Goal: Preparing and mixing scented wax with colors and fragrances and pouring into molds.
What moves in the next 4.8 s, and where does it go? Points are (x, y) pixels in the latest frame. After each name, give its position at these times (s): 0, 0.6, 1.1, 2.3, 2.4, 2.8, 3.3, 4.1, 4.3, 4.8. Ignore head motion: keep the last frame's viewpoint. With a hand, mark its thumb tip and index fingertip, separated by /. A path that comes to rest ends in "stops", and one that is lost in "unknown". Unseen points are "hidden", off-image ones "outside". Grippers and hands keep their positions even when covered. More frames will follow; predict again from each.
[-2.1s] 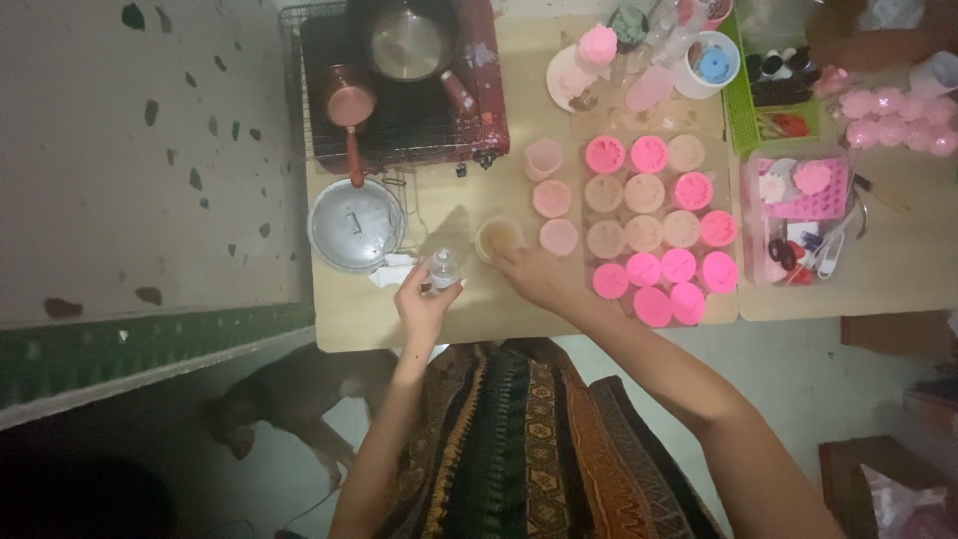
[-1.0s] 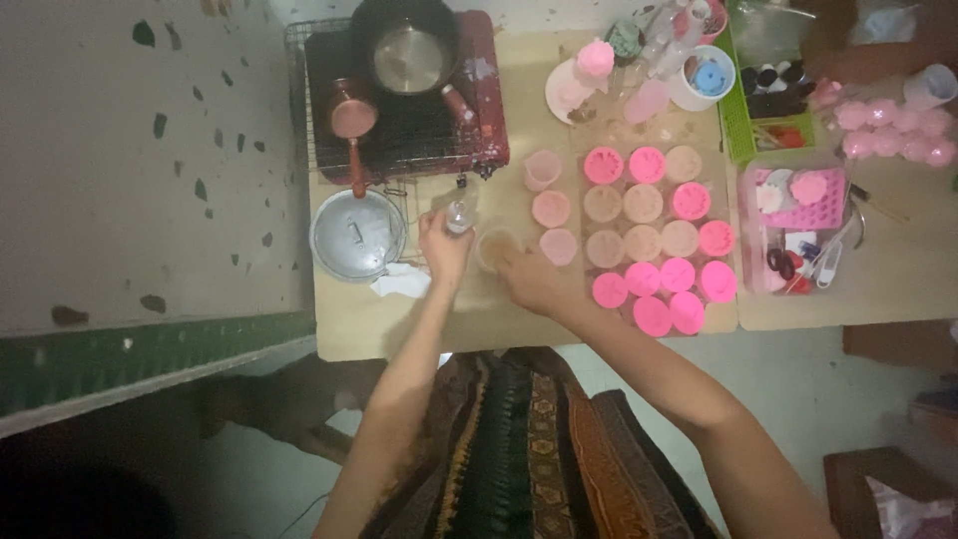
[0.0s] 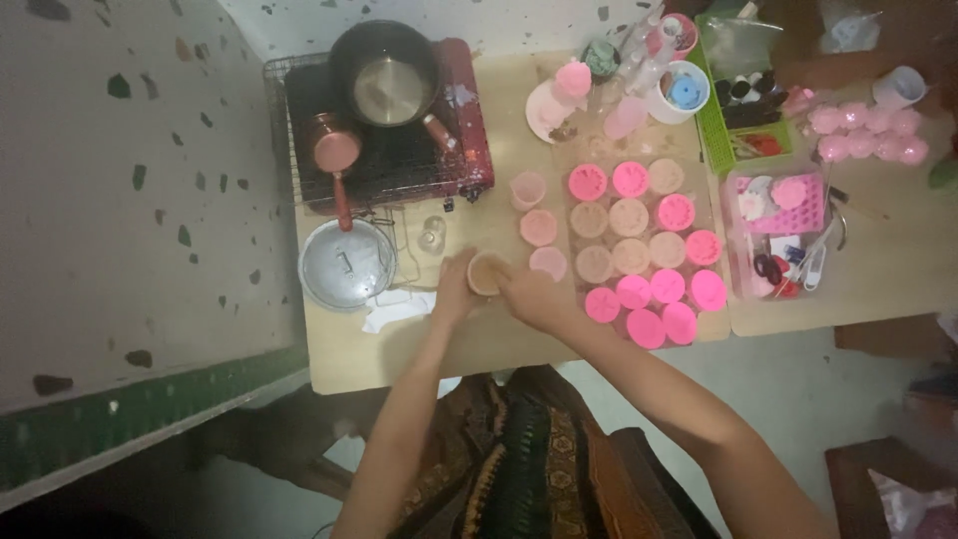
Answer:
translucent plastic mixing cup: (486, 274) (490, 265) (494, 264) (540, 257) (540, 256) (541, 257) (542, 255) (542, 253) stops
long metal spoon: hidden (498, 274) (502, 270) (557, 277) (553, 250) (548, 267) (543, 272) (554, 260) (551, 256) (558, 253)
left hand: (490, 300)/(476, 251) (492, 299)/(480, 249) (502, 288)/(484, 246) (545, 294)/(518, 221) (543, 293)/(518, 224) (545, 294)/(518, 228) (544, 292)/(521, 226) (548, 292)/(517, 220) (548, 286)/(518, 222) (554, 287)/(522, 219)
right hand: (505, 289)/(496, 272) (504, 293)/(504, 283) (513, 287)/(506, 276) (580, 299)/(564, 275) (587, 287)/(572, 262) (572, 289)/(561, 270) (566, 290)/(555, 278) (572, 290)/(578, 269) (589, 291)/(578, 267) (580, 274)/(588, 258)

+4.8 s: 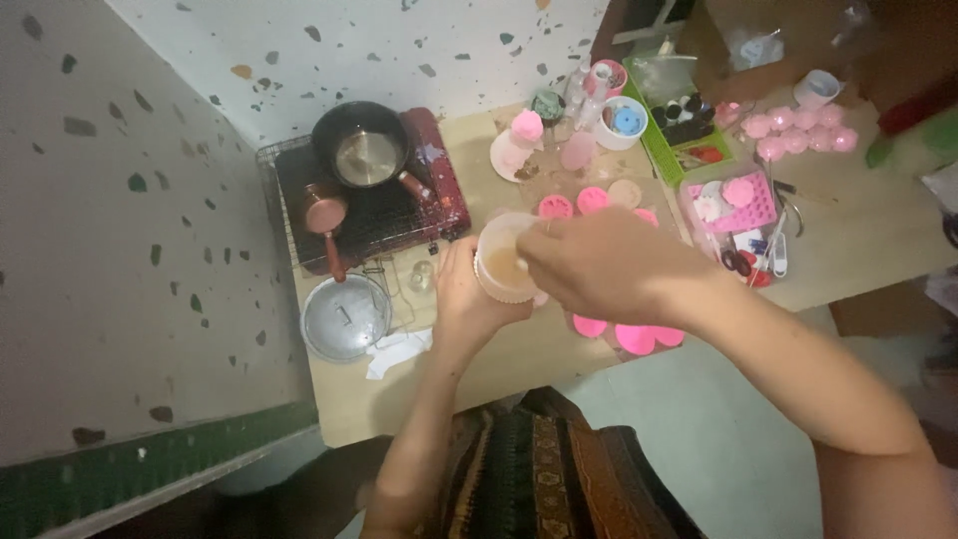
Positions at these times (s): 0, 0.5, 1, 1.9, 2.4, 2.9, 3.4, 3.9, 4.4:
translucent plastic mixing cup: (510, 256) (513, 250) (513, 249) (618, 441) (639, 449) (597, 349) (501, 259) (484, 262) (484, 259)
long metal spoon: (521, 258) (523, 255) (521, 252) hidden hidden (671, 390) (508, 256) (488, 258) (485, 253)
left hand: (533, 298)/(494, 242) (536, 291)/(495, 235) (536, 294)/(495, 236) (560, 430)/(545, 355) (587, 431)/(579, 386) (580, 366)/(533, 272) (525, 298)/(478, 242) (506, 297)/(466, 245) (506, 295)/(463, 245)

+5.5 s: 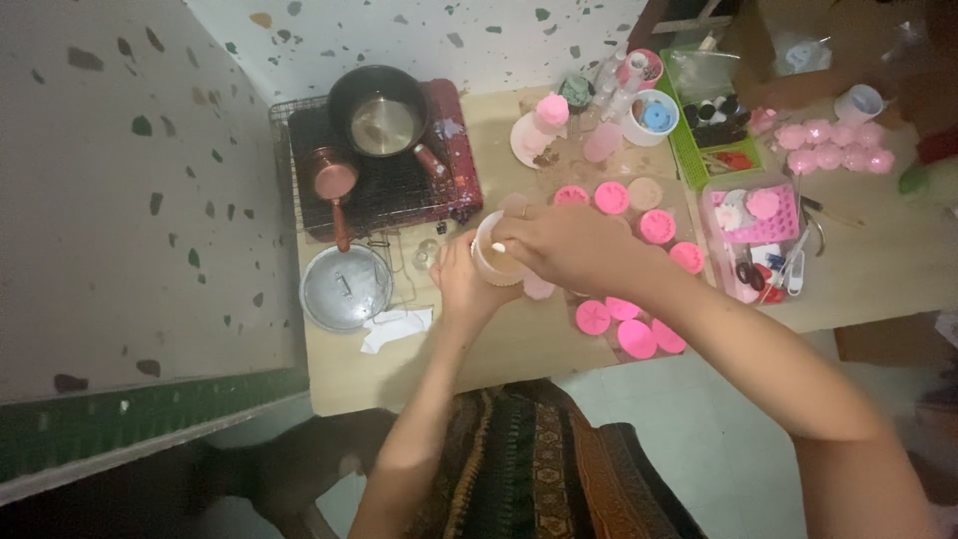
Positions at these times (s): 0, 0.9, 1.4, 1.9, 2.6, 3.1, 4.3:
translucent plastic mixing cup: (501, 249) (504, 250) (506, 248) (508, 250) (507, 250) (511, 263) (486, 287)
long metal spoon: (501, 246) (507, 246) (508, 239) (514, 235) (512, 239) (517, 251) (523, 312)
left hand: (520, 289)/(484, 231) (521, 288)/(484, 234) (527, 287)/(488, 232) (525, 290)/(487, 234) (527, 290)/(491, 236) (525, 296)/(495, 248) (480, 308)/(438, 282)
right hand: (511, 250)/(503, 241) (515, 249)/(506, 239) (522, 242)/(512, 232) (524, 239)/(520, 231) (522, 247)/(517, 241) (534, 266)/(523, 255) (549, 349)/(541, 338)

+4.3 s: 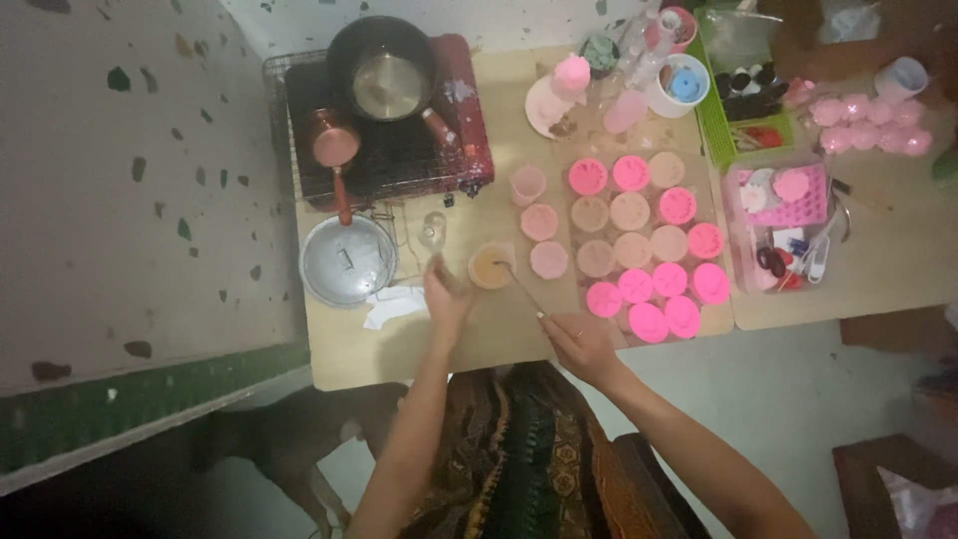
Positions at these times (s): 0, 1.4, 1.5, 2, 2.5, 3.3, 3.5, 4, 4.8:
small clear bottle: (433, 231) (471, 253) (473, 254) (475, 254) (467, 247) (546, 200) (626, 180) (835, 95) (909, 92)
long metal spoon: (525, 292) (535, 261) (536, 262) (534, 262) (531, 262) (506, 265) stops
left hand: (480, 280)/(437, 251) (450, 258)/(463, 232) (452, 259)/(465, 233) (452, 256)/(467, 234) (461, 257)/(457, 227) (493, 239)/(465, 211) (542, 237)/(514, 204) (661, 199)/(642, 164) (725, 197)/(714, 152)
right hand: (549, 329)/(542, 318) (589, 261)/(574, 265) (588, 261)/(574, 264) (587, 260)/(573, 261) (585, 259)/(571, 261) (614, 243)/(617, 233) (677, 194)/(678, 192) (675, 156)/(679, 157) (778, 162)/(766, 131)

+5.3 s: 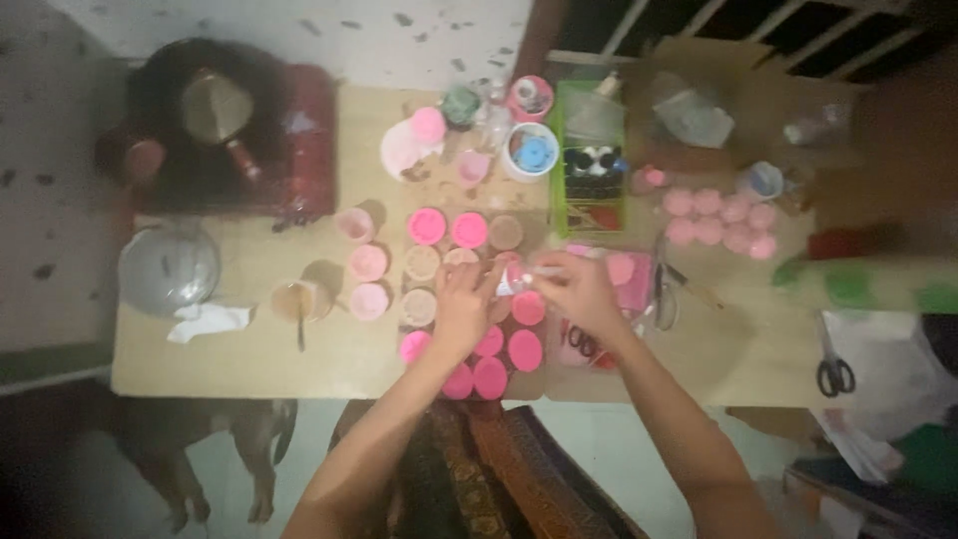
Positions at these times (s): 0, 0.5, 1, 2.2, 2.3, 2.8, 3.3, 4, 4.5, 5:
small clear bottle: (512, 277) (529, 184) (507, 139) hidden hidden hidden hidden hidden hidden hidden
black saucepan: (210, 93) (210, 93) (210, 93) (228, 79) (237, 88) (295, 204) (297, 239) (299, 227) (206, 98) (131, 48)
left hand: (508, 302)/(508, 256) (414, 346)/(408, 334) (269, 443)/(269, 443) (299, 417)/(297, 404) (297, 411)/(297, 401) (327, 382)/(333, 371) (333, 412)/(333, 403) (332, 411)/(331, 404) (317, 375)/(313, 364) (294, 375)/(295, 358)
right hand: (531, 280)/(535, 262) (526, 181)/(536, 171) (498, 156)/(509, 146) (284, 168)/(293, 161) (295, 177)/(302, 173) (363, 274)/(377, 271) (364, 297)/(373, 297) (372, 284)/(377, 282) (290, 177)/(298, 178) (223, 136)/(244, 144)

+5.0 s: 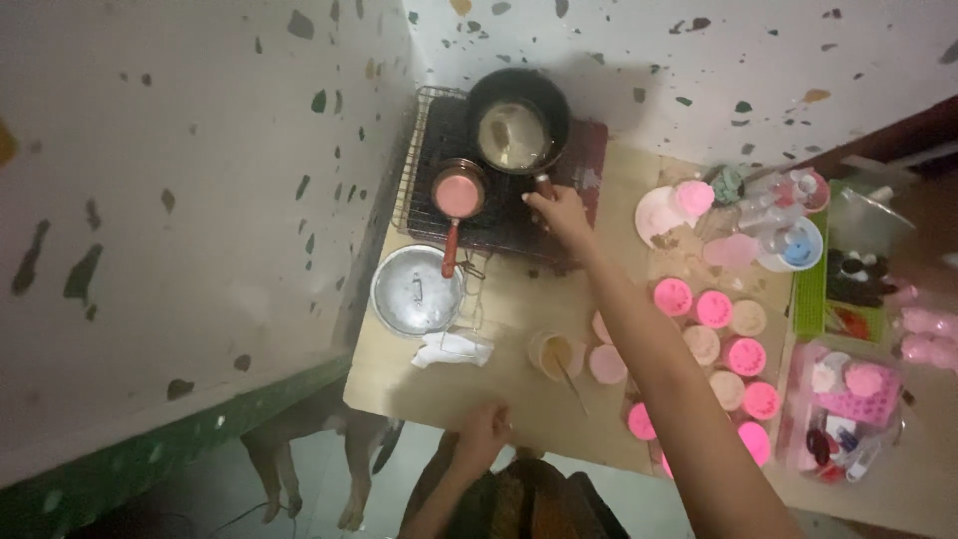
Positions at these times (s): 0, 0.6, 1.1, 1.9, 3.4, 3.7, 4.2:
translucent plastic mixing cup: (555, 355) (551, 370) (545, 373) (542, 376) (782, 364) (731, 382) (642, 398)
long metal spoon: (570, 383) (569, 399) (560, 391) (555, 397) outside outside (686, 455)
black saucepan: (516, 121) (517, 155) stops
left hand: (508, 426)/(505, 408) (535, 399)/(523, 346) (542, 389)/(537, 345) (547, 384)/(538, 351) (716, 400)/(727, 310) (681, 412)/(684, 322) (623, 425)/(618, 351)
right hand: (528, 198)/(535, 207) (569, 431)/(575, 392) (559, 394)/(558, 369) (556, 403)/(557, 391) outside (838, 475)/(838, 456) (673, 450)/(667, 432)

